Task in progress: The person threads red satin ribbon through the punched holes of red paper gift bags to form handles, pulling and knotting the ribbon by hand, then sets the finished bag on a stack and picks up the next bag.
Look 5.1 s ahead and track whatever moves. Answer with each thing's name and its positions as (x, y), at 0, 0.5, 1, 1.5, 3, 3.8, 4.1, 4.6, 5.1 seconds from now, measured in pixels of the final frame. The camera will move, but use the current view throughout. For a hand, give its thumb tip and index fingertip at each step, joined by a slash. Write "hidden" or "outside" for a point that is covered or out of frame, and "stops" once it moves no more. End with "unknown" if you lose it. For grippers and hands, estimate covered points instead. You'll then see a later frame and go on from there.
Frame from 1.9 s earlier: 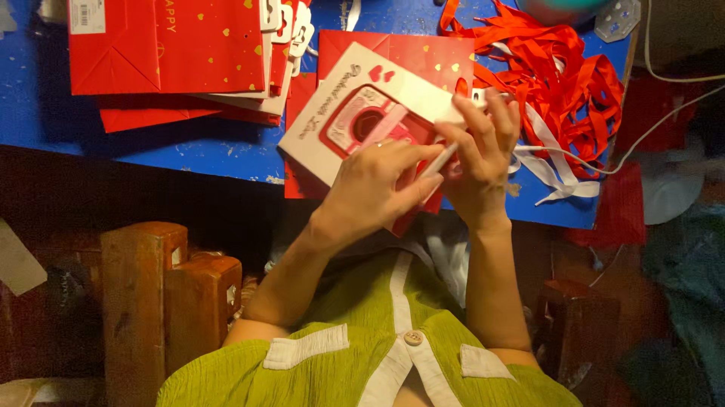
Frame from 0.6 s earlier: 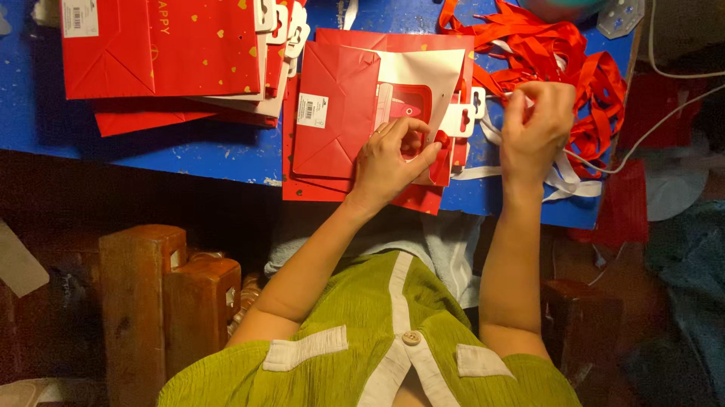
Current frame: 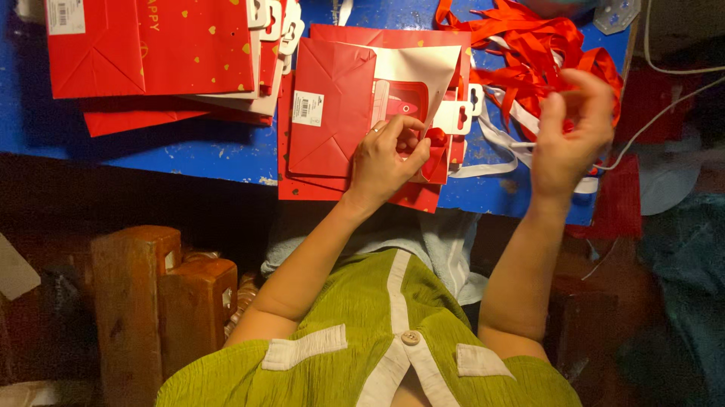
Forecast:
white and red gift bag with pink tin print: (375, 111) (372, 110) (373, 111) (373, 110) (380, 112) (377, 117) (377, 118) (368, 121) (340, 132)
red satin ribbon: hidden (521, 94) (549, 82) (538, 139) (480, 133) (452, 137) (422, 135) (395, 136) (364, 146)
left hand: (426, 141)/(419, 129) (421, 141)/(413, 133) (421, 141)/(414, 133) (420, 140)/(414, 134) (428, 147)/(431, 130) (410, 128)/(412, 125) (396, 123)/(401, 113) (393, 132)/(392, 133) (374, 163)/(375, 153)
right hand: (555, 98)/(560, 85) (521, 102)/(526, 96) (596, 101)/(608, 93) (572, 127)/(569, 126) (454, 151)/(443, 141) (443, 148)/(439, 140) (443, 150)/(438, 145) (415, 165)/(421, 156) (387, 169)/(391, 165)

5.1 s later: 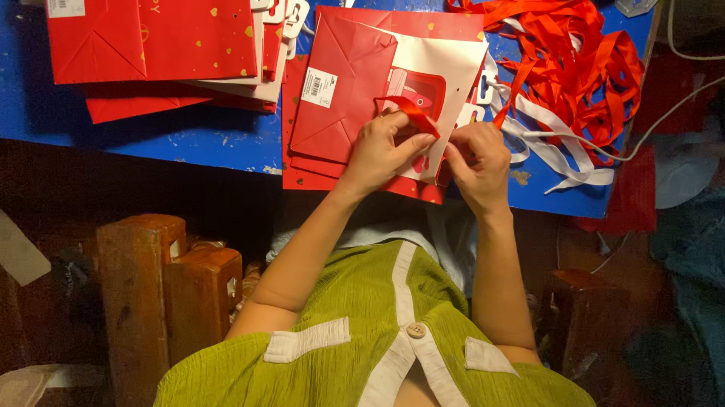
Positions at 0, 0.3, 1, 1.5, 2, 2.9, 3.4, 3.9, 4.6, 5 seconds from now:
white and red gift bag with pink tin print: (390, 99) (378, 101) (376, 96) (353, 134) (340, 138) (348, 138) (340, 139) (332, 142) (356, 139) (357, 140)
red satin ribbon: (417, 116) (395, 111) (398, 103) (367, 182) (358, 190) (369, 186) (360, 187) (355, 185) (383, 178) (387, 169)
left hand: (429, 137)/(430, 125) (396, 110)/(398, 104) (373, 117)/(375, 110) (381, 114)/(399, 94) (379, 129)/(381, 130) (401, 118)/(395, 119) (390, 118)/(386, 123) (392, 125)/(385, 130) (413, 122)/(407, 132) (406, 119)/(408, 132)
right hand: (444, 145)/(449, 139) (434, 144)/(437, 142) (436, 136)/(443, 133) (418, 163)/(421, 154) (403, 167)/(406, 155) (410, 168)/(413, 152) (411, 136)/(410, 123) (406, 135)/(407, 127) (431, 126)/(432, 120) (425, 130)/(430, 113)

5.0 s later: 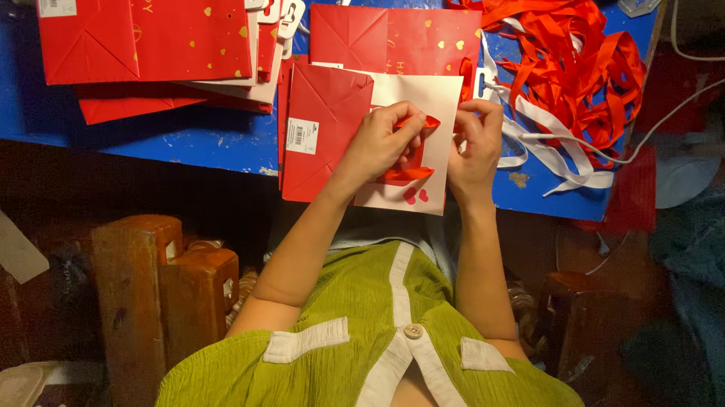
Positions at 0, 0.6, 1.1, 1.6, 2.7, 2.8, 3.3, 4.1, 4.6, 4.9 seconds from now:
white and red gift bag with pink tin print: (370, 138) (370, 137) (369, 136) (359, 142) (343, 141) (344, 140) (327, 143) (331, 143) (340, 147) (338, 134)
red satin ribbon: (402, 170) (409, 160) (414, 157) (403, 151) (407, 145) (398, 148) (381, 147) (389, 150) (392, 141) (396, 126)
left hand: (424, 116)/(425, 130) (423, 115)/(419, 130) (425, 123)/(414, 135) (399, 122)/(402, 142) (397, 152)/(389, 124) (389, 153)/(383, 123) (370, 150)/(365, 120) (372, 147)/(367, 118) (379, 154)/(369, 143) (394, 142)/(387, 128)
right hand: (443, 127)/(450, 110) (451, 123)/(454, 109) (454, 127)/(457, 111) (433, 133)/(433, 126) (434, 152)/(425, 132) (416, 151)/(400, 136) (392, 160)/(390, 141) (391, 166)/(394, 149) (387, 174)/(388, 170) (439, 149)/(435, 125)

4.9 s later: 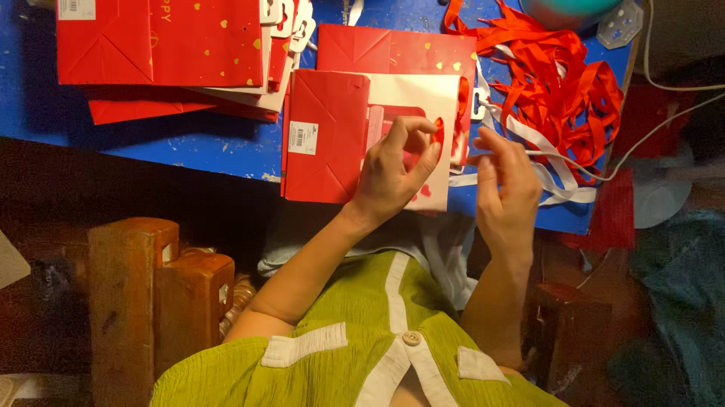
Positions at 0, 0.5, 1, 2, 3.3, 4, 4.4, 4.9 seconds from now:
white and red gift bag with pink tin print: (370, 139) (359, 133) (361, 133) (321, 188) stops
red gift bag with gold hearts: (160, 35) (160, 35) (161, 38) (376, 123) stops
red satin ribbon: hidden hidden hidden (504, 110) (487, 125) (479, 136) (455, 148) (420, 146)
left hand: (433, 149)/(427, 133) (325, 87)/(319, 66) (241, 54)/(229, 25) (424, 155)/(420, 149) (422, 154)/(419, 150) (416, 149)/(415, 149) (413, 149)/(415, 145) (415, 154)/(411, 115)
right hand: (481, 158)/(478, 132) (421, 155)/(423, 130) (392, 164)/(390, 141) (503, 124)/(509, 124) (470, 146)/(470, 135) (429, 159)/(430, 154) (428, 160)/(439, 145) (436, 159)/(439, 158)

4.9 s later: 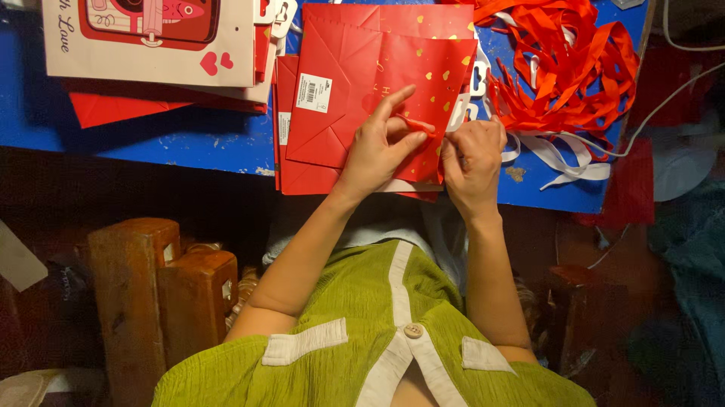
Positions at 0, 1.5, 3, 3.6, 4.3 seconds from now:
red satin ribbon: (426, 127) (416, 127) (373, 106) (406, 139) (379, 126)
left hand: (421, 136)/(414, 94) (397, 100)/(395, 119) (396, 107)/(393, 105) (404, 131)/(409, 131) (339, 103)/(347, 93)

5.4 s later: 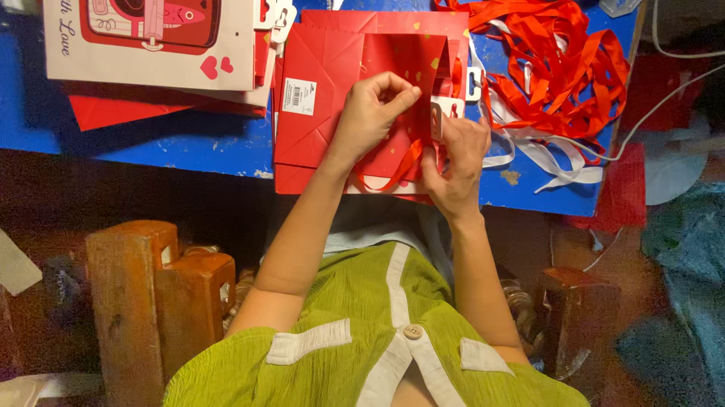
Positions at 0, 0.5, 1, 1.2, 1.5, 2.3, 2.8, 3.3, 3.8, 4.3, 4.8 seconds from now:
red gift bag with gold hearts: (365, 102) (361, 114) (365, 112) stops
red satin ribbon: (391, 179) (395, 167) (395, 167) (401, 171) (407, 158) (412, 151) (405, 154) (422, 115) (416, 121) stops
left hand: (419, 87)/(415, 93) (420, 96)/(417, 106) (415, 100)/(419, 95) (419, 100)/(425, 93) (410, 102)/(415, 94) (413, 110)/(417, 101) (411, 108)/(420, 99) (449, 163)/(430, 79) (440, 155)/(426, 75) (440, 158)/(423, 83) (437, 158)/(412, 78)
right hand: (427, 151)/(436, 113) (428, 115)/(431, 98) (437, 119)/(446, 97) (435, 116)/(450, 92) (469, 103)/(473, 100) (462, 113)/(464, 106) (457, 119)/(451, 103) (461, 115)/(449, 102) (448, 125)/(447, 108) (445, 125)/(458, 96) (467, 111)/(472, 98)

